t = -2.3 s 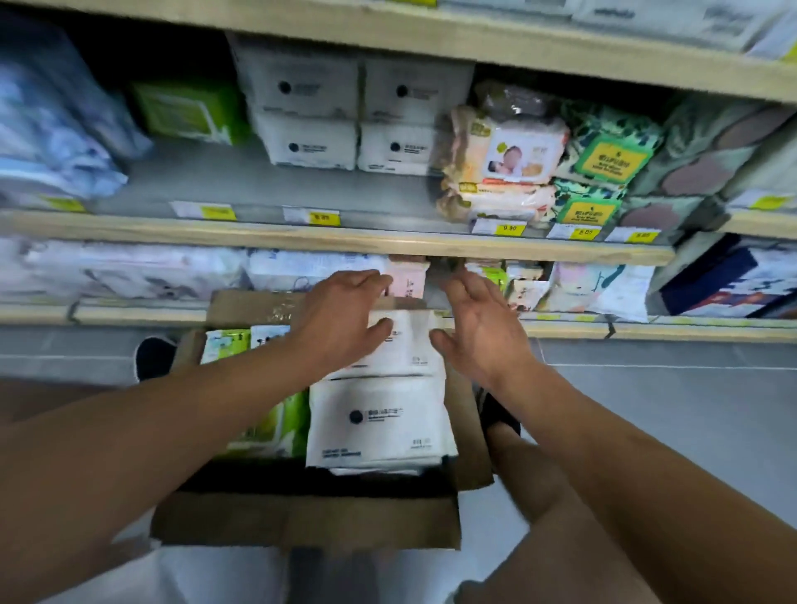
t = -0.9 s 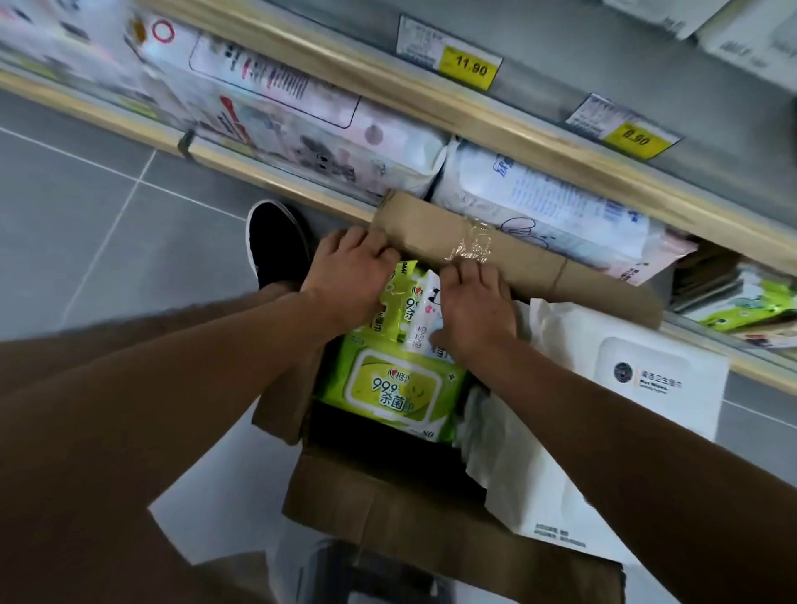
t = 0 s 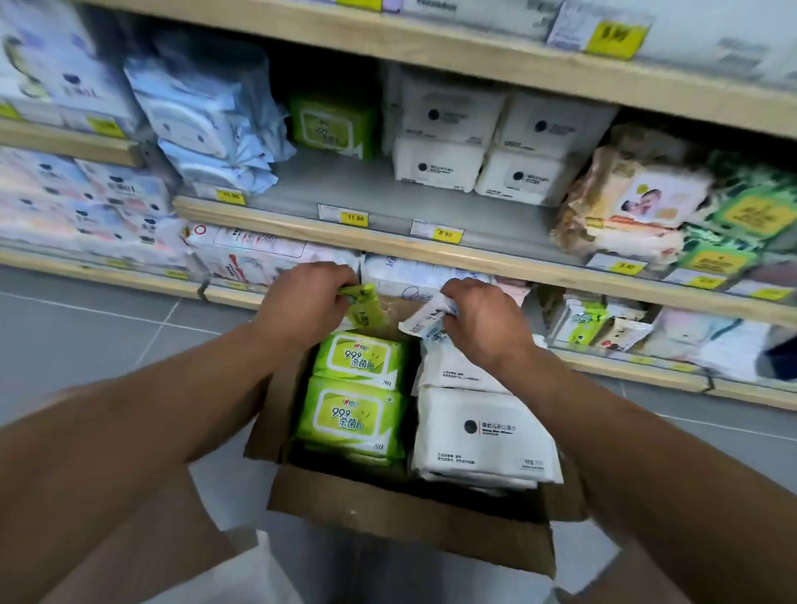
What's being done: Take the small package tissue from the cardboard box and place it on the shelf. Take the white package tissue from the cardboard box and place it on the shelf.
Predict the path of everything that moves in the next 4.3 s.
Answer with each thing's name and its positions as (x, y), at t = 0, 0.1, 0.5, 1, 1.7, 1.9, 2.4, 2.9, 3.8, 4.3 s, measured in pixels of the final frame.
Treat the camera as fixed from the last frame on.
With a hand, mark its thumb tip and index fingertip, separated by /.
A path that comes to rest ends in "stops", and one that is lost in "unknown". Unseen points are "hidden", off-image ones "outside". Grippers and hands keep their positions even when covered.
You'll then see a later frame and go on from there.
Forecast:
small green tissue packet: (365, 306) (389, 302) (511, 298) (611, 317) (595, 327) (592, 325) (605, 327) (599, 329) (591, 333) (591, 333)
small white and blue tissue packet: (430, 318) (460, 317) (582, 324) (668, 347) (644, 337) (626, 338) (631, 338) stops
left hand: (345, 296)/(356, 287) (370, 290)/(382, 281) (485, 282)/(498, 274) (589, 303)/(602, 295) (587, 316)/(594, 309) (583, 318)/(589, 312) (592, 319)/(599, 313) (588, 325)/(593, 316) (468, 396)/(472, 354) (451, 432)/(424, 394)
right hand: (454, 315)/(445, 305) (484, 313)/(482, 309) (610, 327)/(600, 312) (697, 352)/(685, 343) (659, 343)/(649, 334) (642, 346)/(630, 339) (635, 357)/(642, 333) (632, 357)/(648, 328) (504, 416)/(511, 368) (480, 444)/(483, 398)

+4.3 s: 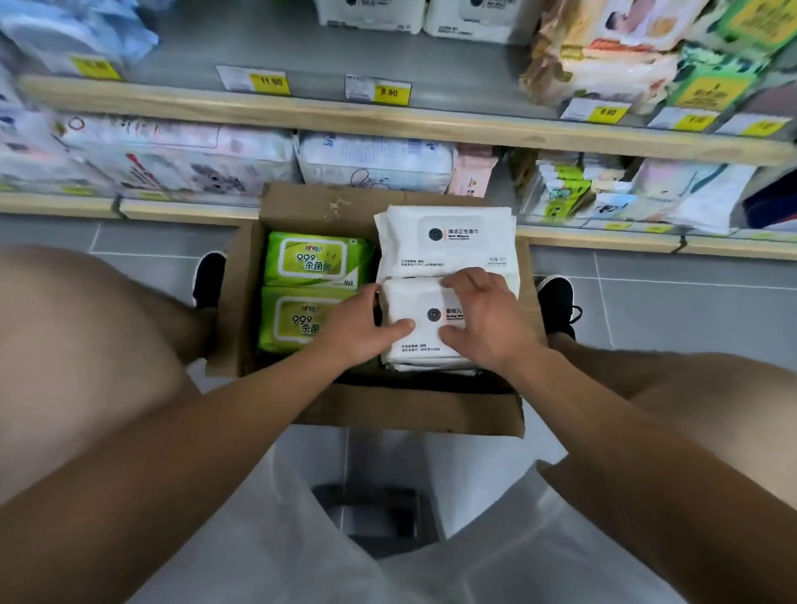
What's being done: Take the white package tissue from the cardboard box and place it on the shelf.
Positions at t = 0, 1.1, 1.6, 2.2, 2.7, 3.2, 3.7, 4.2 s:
white wet wipes pack: (442, 320) (479, 327) (485, 322) (488, 329) (483, 310) (473, 165) outside (465, 18)
white wet wipes pack: (448, 242) (448, 242) (459, 244) (442, 260) (399, 230) (308, 118) (311, 52) (320, 50)
left hand: (413, 323)/(383, 287) (401, 326)/(416, 274) (455, 257)/(445, 199) (436, 286)/(440, 256) (400, 268)/(379, 203) (311, 165)/(269, 102) (314, 109)/(271, 40) (322, 105)/(281, 44)
right hand: (444, 329)/(445, 282) (470, 365)/(471, 281) (475, 346)/(474, 268) (480, 357)/(471, 278) (461, 337)/(480, 259) (447, 185)/(492, 93) (438, 26)/outside (469, 56)/outside

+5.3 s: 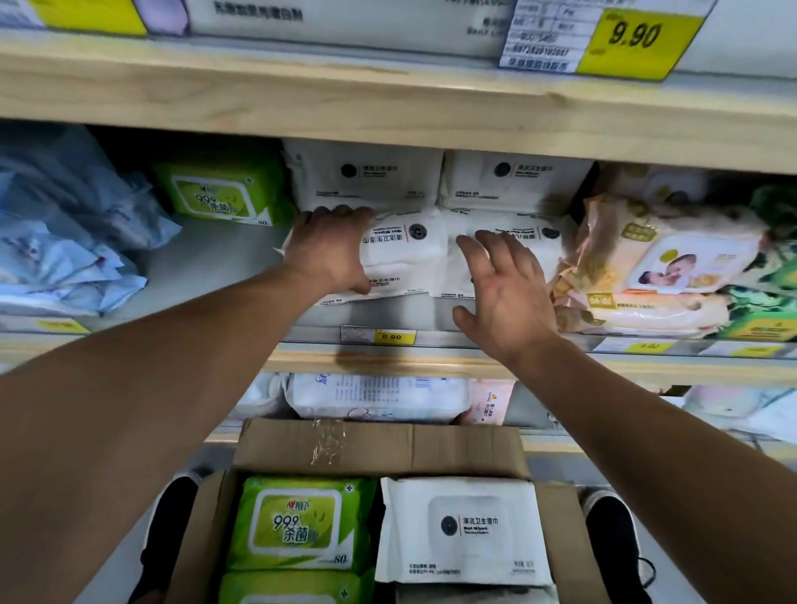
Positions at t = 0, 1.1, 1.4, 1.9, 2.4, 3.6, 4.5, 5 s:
white wet wipes pack: (501, 254) (489, 269) stops
white wet wipes pack: (374, 254) (371, 287) stops
white wet wipes pack: outside outside outside outside outside outside (520, 403) (508, 207)
white wet wipes pack: (463, 531) (463, 531) (463, 531) (463, 531) (463, 531) (467, 587) (281, 410) (303, 302)
left hand: (369, 292)/(369, 219) outside/(388, 561) outside outside outside outside/(454, 539) (290, 468)/(240, 365) (310, 352)/(258, 283)
right hand: (459, 307)/(467, 236) outside/(463, 571) outside outside outside outside (514, 478)/(566, 376) (500, 251)/(510, 157)

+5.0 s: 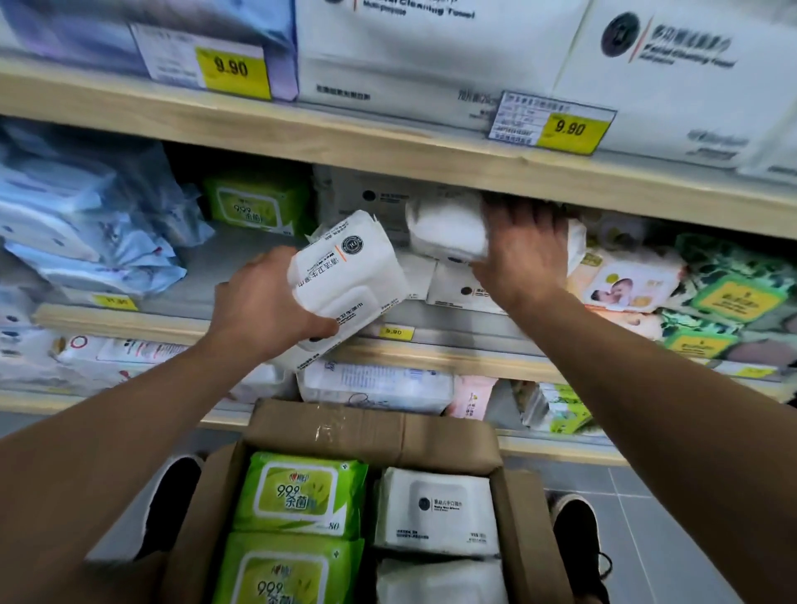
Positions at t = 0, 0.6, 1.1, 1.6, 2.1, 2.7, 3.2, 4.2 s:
white wet wipes pack: (492, 233) (500, 228) (512, 227) (505, 231) stops
white wet wipes pack: (336, 286) (350, 260) (376, 212) (368, 212) (367, 213) (367, 206) stops
white baby wipes pack: (442, 583) (442, 583) (442, 583) (442, 583) (442, 583) (442, 583) outside outside
left hand: (337, 326)/(301, 271) (351, 308)/(314, 245) (377, 243)/(379, 176) (358, 229)/(386, 177) (397, 236)/(401, 179) (409, 529)/(411, 464) outside/(413, 558) (429, 528)/(429, 486)
right hand: (484, 264)/(494, 195) (513, 248)/(510, 198) (488, 309)/(498, 242) (477, 309)/(499, 244) (463, 319)/(488, 254) (459, 565)/(463, 490) outside/(466, 560) outside/(439, 588)

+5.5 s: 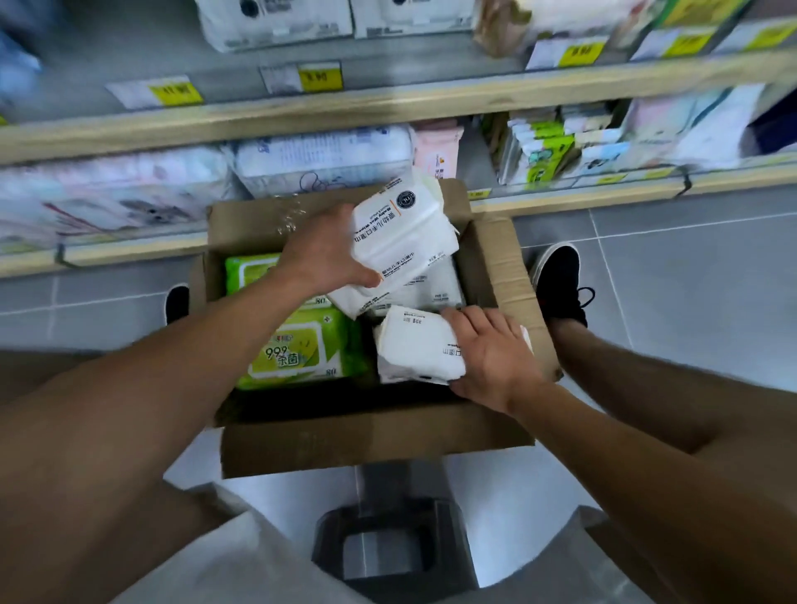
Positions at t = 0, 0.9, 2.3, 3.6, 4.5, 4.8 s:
white baby wipes pack: (446, 346) (405, 11) outside outside outside outside
white baby wipes pack: (386, 243) (199, 109) (226, 73) outside outside outside
left hand: (382, 284)/(363, 222) (208, 171)/(146, 77) (238, 141)/(179, 58) (212, 6)/outside (256, 53)/outside (262, 48)/outside
right hand: (449, 382)/(443, 310) (426, 92)/outside (407, 40)/outside (396, 56)/outside (372, 61)/outside (362, 66)/outside

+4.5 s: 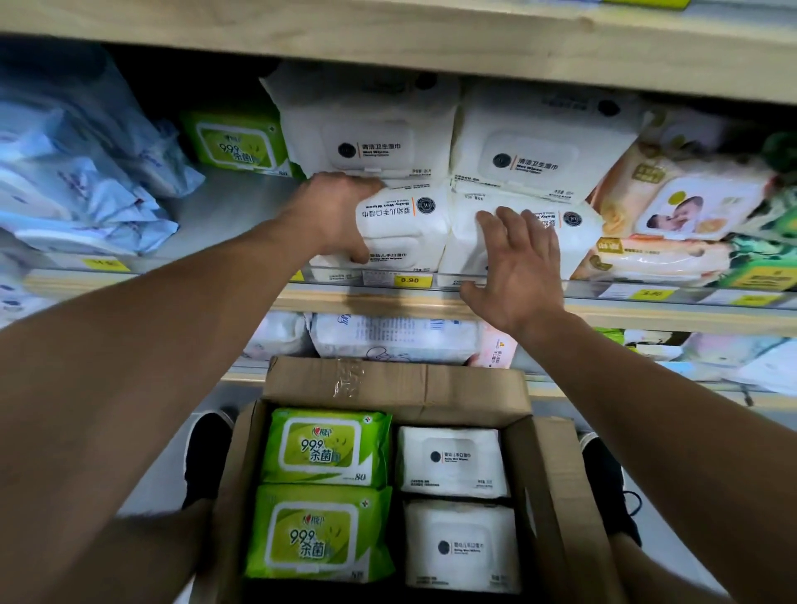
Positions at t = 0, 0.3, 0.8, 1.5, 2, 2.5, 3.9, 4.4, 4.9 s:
white baby wipes pack: (521, 234) (521, 238) (524, 251) stops
white baby wipes pack: (380, 228) (376, 228) (379, 247) stops
white baby wipes pack: (461, 547) (461, 547) (461, 547) (467, 545) (461, 564) (465, 575) (465, 579) (502, 537) (558, 430)
white baby wipes pack: (453, 462) (453, 462) (453, 462) (453, 462) (453, 462) (459, 459) (462, 492) (425, 426) (329, 366)
left hand: (365, 260)/(379, 185) (373, 261)/(365, 185) (409, 467)/(398, 397) (445, 573)/(445, 500) (425, 561)/(438, 538) (440, 482)/(443, 438) (460, 532)/(454, 469) (419, 487)/(405, 383) (331, 436)/(289, 313)
right hand: (466, 282)/(486, 210) (459, 291)/(480, 216) (460, 473)/(474, 393) (490, 590)/(486, 521) (482, 574)/(471, 510) outside/(462, 532) outside/(463, 530) (508, 602)/(508, 498) (559, 494)/(597, 378)

